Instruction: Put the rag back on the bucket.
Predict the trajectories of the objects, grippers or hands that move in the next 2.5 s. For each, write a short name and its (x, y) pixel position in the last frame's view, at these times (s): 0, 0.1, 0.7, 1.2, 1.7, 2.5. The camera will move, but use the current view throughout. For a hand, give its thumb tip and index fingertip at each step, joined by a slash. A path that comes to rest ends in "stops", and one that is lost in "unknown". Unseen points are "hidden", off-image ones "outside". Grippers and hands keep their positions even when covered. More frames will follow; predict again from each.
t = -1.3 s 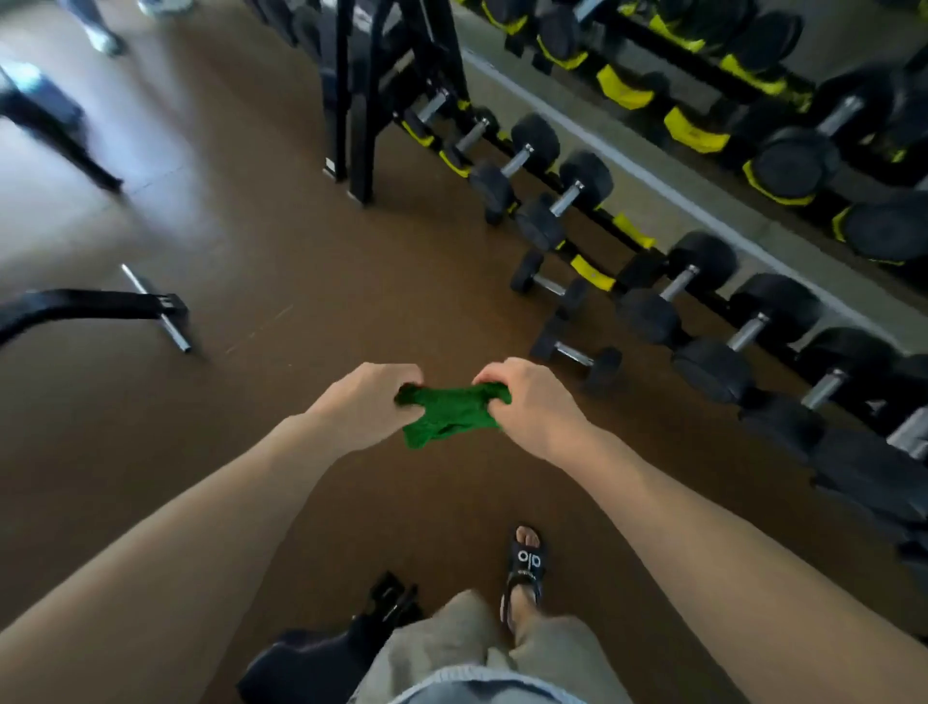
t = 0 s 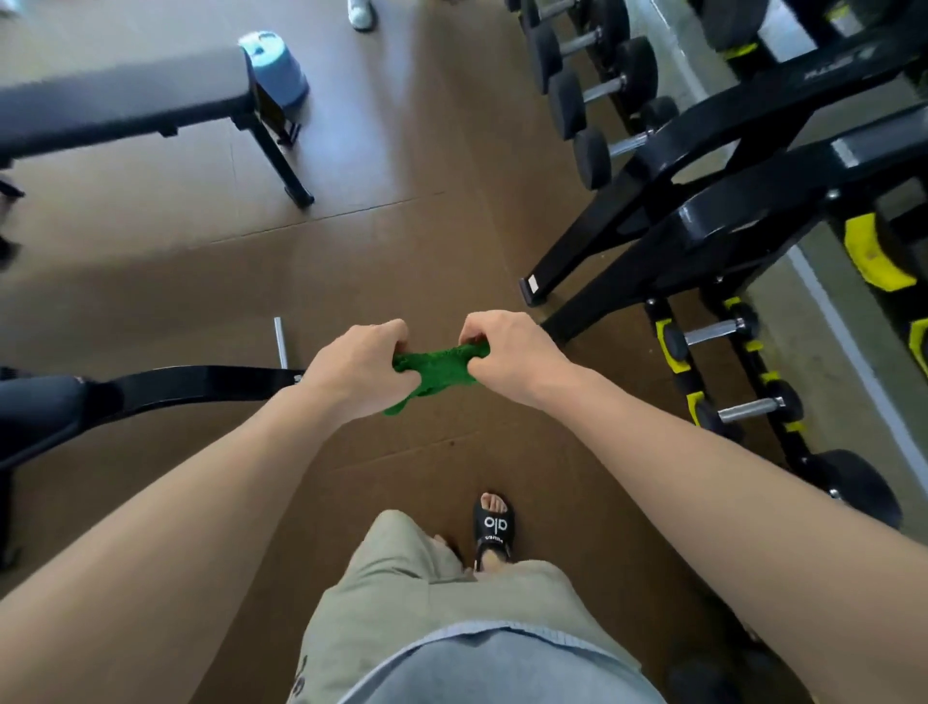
green rag: (438, 370) (418, 313) (319, 76) outside outside outside
left hand: (406, 371)/(401, 360) (389, 313)/(384, 303) (295, 74)/(280, 63) outside outside outside
right hand: (479, 360)/(462, 350) (459, 304)/(443, 294) (349, 72)/(344, 65) outside outside outside

